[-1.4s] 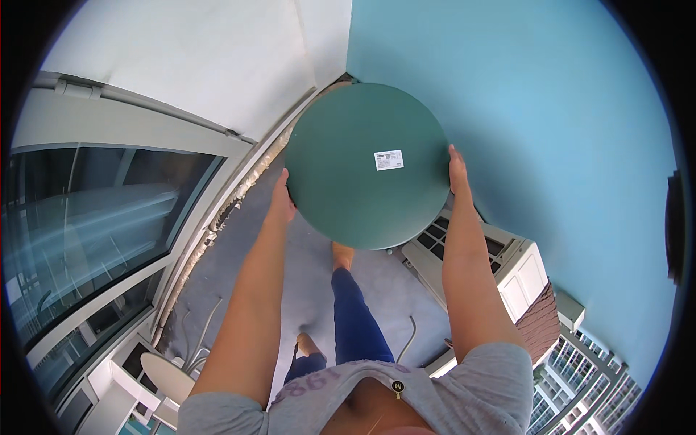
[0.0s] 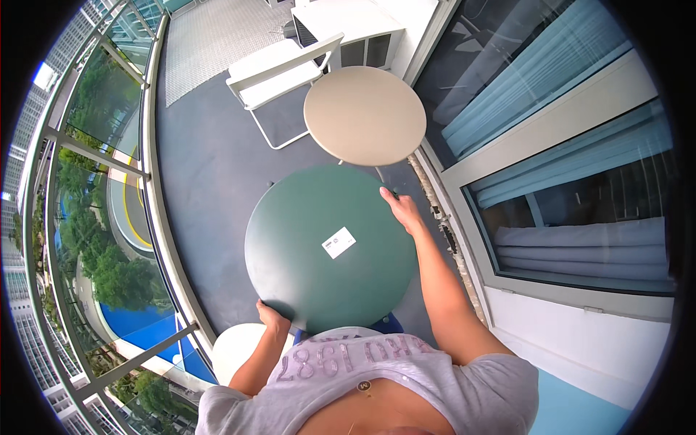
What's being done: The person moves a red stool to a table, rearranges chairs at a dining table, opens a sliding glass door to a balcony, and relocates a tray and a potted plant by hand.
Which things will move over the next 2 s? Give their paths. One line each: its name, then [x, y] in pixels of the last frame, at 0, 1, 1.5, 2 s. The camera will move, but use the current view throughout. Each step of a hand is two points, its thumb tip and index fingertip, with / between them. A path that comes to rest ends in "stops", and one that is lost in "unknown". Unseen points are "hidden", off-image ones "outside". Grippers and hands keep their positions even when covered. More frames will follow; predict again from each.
round green side table: [331, 248] [157, 156] [152, 79] [150, 49]
left hand: [259, 300]/[269, 294] [154, 244]/[158, 232] [120, 138]/[126, 132] [121, 91]/[126, 87]
right hand: [383, 191]/[389, 208] [155, 93]/[172, 101] [177, 33]/[186, 43] [174, 14]/[181, 22]

